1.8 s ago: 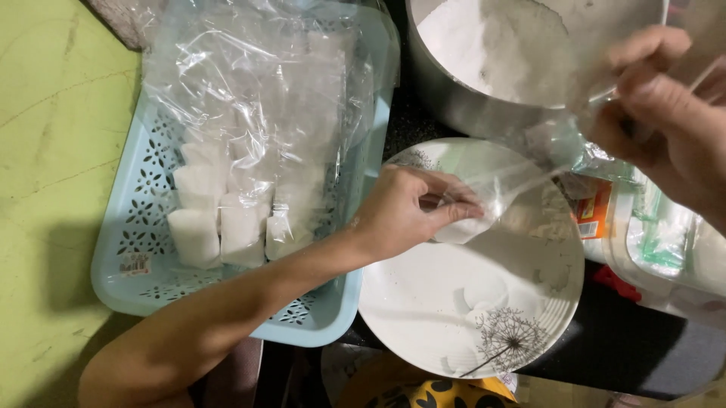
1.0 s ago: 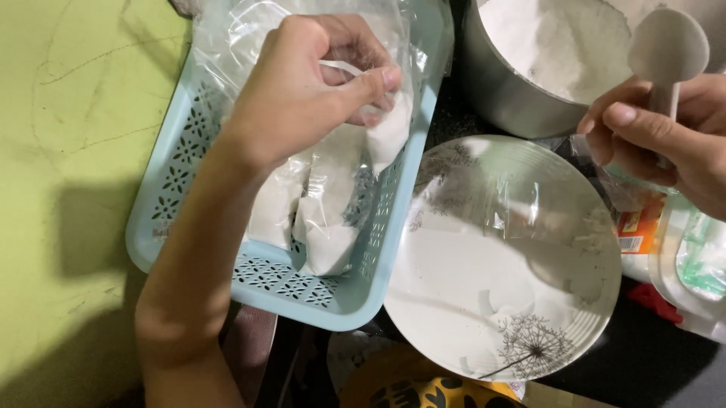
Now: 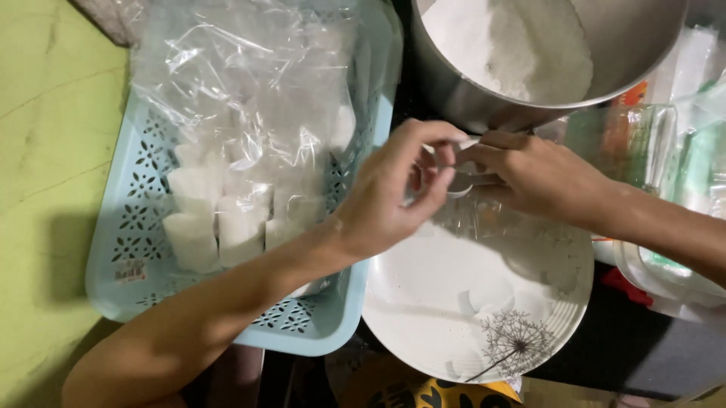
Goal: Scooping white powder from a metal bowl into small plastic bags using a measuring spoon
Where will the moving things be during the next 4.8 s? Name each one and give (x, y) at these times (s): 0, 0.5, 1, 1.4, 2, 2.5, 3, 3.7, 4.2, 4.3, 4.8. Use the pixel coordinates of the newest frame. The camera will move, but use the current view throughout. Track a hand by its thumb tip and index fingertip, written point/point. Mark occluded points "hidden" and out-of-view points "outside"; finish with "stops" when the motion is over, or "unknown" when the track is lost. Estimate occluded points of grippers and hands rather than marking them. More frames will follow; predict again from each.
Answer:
gray plastic measuring spoon: (467, 182) (480, 178) (545, 159) (522, 154) (546, 159) (530, 169) (532, 193) (535, 197) (525, 210) (531, 200) (534, 199)
small clear plastic bag: (476, 213) (456, 219) (490, 206) (435, 116) (456, 238) (471, 239) (471, 246) stops
left hand: (453, 172)/(463, 140) (437, 154)/(443, 136) (455, 205)/(452, 108) (398, 123)/(399, 130) (453, 205)/(432, 202) (473, 212)/(460, 121) (467, 222)/(479, 167) (475, 205)/(463, 179) (474, 222)/(472, 173) (478, 219)/(472, 170) (461, 209)/(469, 170)
right hand: (477, 197)/(466, 173) (475, 196)/(465, 199) (494, 182)/(469, 161) (489, 162)/(472, 137) (470, 186)/(475, 176) (488, 166)/(483, 162) (490, 208)/(481, 194) (480, 207)/(479, 196) (478, 217)/(476, 199) (491, 192)/(474, 191) (490, 200)/(479, 194)

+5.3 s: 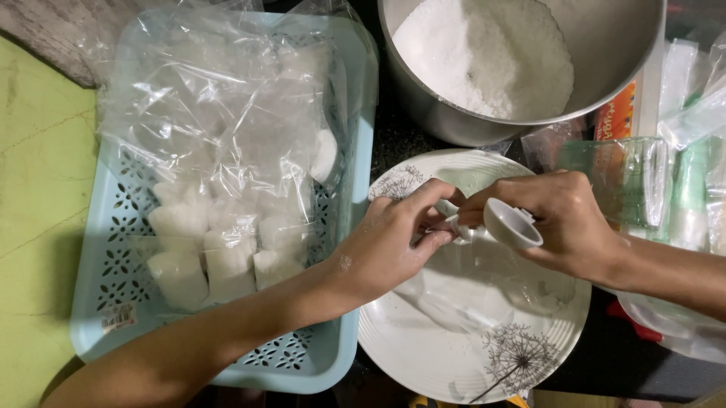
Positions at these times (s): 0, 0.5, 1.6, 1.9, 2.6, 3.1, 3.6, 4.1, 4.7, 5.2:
gray plastic measuring spoon: (514, 222) (520, 217) (522, 214) (520, 223) (530, 224) (544, 251) (523, 225) (495, 250) (517, 8) (439, 62)
small clear plastic bag: (456, 278) (457, 271) (451, 273) (453, 274) (450, 276) (454, 277) (454, 277) (449, 284) (462, 264) (456, 259)
left hand: (455, 239)/(462, 204) (448, 234)/(458, 190) (455, 238)/(453, 188) (461, 233)/(459, 178) (454, 235)/(456, 194) (468, 241)/(455, 197) (450, 243)/(462, 198) (450, 248)/(466, 204) (460, 237)/(462, 198) (455, 233)/(462, 197)
right hand: (473, 224)/(463, 215) (470, 223)/(461, 209) (462, 230)/(456, 197) (477, 221)/(458, 179) (472, 224)/(462, 180) (474, 241)/(479, 219) (486, 225)/(463, 211) (490, 253)/(454, 221) (550, 8)/(527, 2) (493, 33)/(438, 53)

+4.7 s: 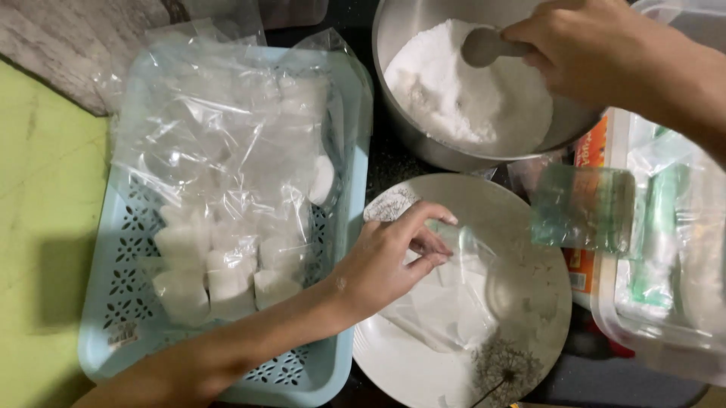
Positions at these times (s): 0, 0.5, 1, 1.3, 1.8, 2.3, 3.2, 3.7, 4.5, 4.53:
gray plastic measuring spoon: (501, 48) (430, 94) (484, 81) (471, 129) (504, 123) (521, 193) (485, 218) (499, 97) (487, 138) (488, 138)
left hand: (449, 260)/(451, 224) (445, 256)/(451, 223) (446, 252)/(452, 220) (446, 256)/(452, 219) (448, 255)/(450, 217) (447, 250)/(440, 217) (451, 241)/(443, 200) (450, 252)/(445, 210) stops
right hand: (531, 49)/(510, 42) (479, 70)/(429, 85) (540, 63)/(502, 76) (493, 121)/(485, 121) (533, 114)/(526, 115) (533, 210)/(520, 182) (529, 228)/(506, 207) (520, 90)/(528, 85) (505, 137)/(498, 130) (507, 135)/(501, 126)

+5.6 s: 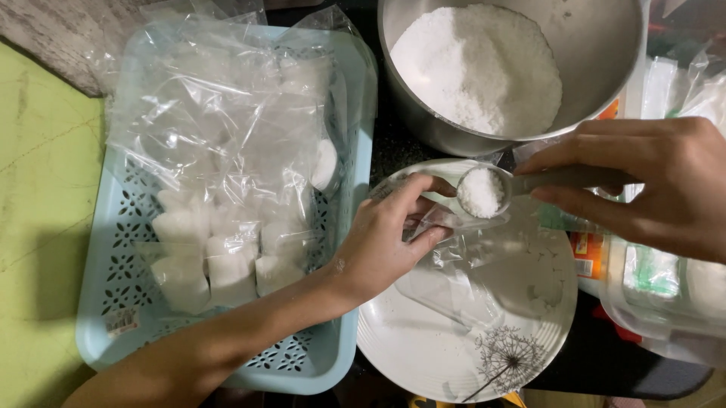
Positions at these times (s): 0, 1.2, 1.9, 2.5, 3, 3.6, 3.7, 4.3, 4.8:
gray plastic measuring spoon: (516, 185) (512, 97) (462, 104) (497, 99) (525, 184) (492, 206) (492, 207) (488, 220) (507, 57)
right hand: (541, 196)/(524, 173) (557, 90)/(551, 83) (489, 98)/(461, 99) (529, 96)/(507, 94) (552, 200)/(523, 170) (535, 214)/(512, 193) (538, 217)/(509, 198) (494, 222)/(481, 213) (536, 60)/(529, 56)

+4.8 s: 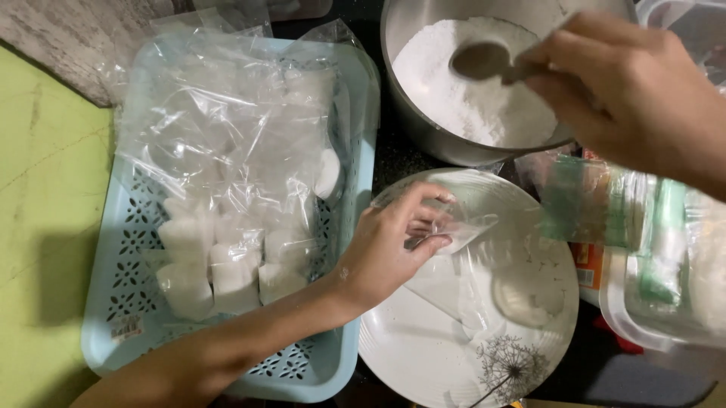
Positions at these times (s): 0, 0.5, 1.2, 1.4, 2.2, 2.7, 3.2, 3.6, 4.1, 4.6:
gray plastic measuring spoon: (508, 70) (467, 91) (498, 110) (509, 107) (512, 183) (525, 197) (516, 189) (518, 196) (498, 211) (502, 68)
left hand: (452, 245)/(450, 198) (450, 239)/(447, 203) (447, 240)/(448, 201) (447, 239)/(449, 200) (452, 240)/(452, 207) (435, 235)/(446, 196) (446, 241)/(445, 193) (451, 242)/(448, 194) (465, 245)/(450, 195) (457, 240)/(450, 195)
right hand: (536, 74)/(530, 70) (483, 85)/(475, 86) (529, 100)/(512, 105) (537, 105)/(521, 101) (534, 193)/(516, 167) (548, 210)/(526, 183) (537, 203)/(520, 170) (537, 199)/(524, 174) (530, 228)/(515, 204) (532, 59)/(518, 48)

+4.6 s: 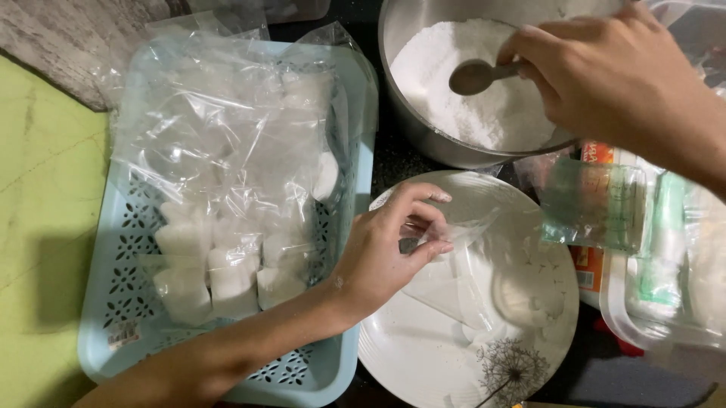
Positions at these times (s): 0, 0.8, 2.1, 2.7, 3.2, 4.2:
gray plastic measuring spoon: (497, 73) (494, 117) (501, 199) (493, 231) (499, 225) (508, 221)
left hand: (452, 245)/(445, 200) (450, 245)/(441, 201) (442, 242)/(443, 187) (446, 253)/(449, 184) (458, 264)/(451, 209) (460, 266)/(449, 210)
right hand: (527, 63)/(513, 52) (516, 116)/(504, 111) (514, 214)/(493, 186) (495, 249)/(479, 229) (497, 258)/(481, 226) (512, 240)/(502, 216)

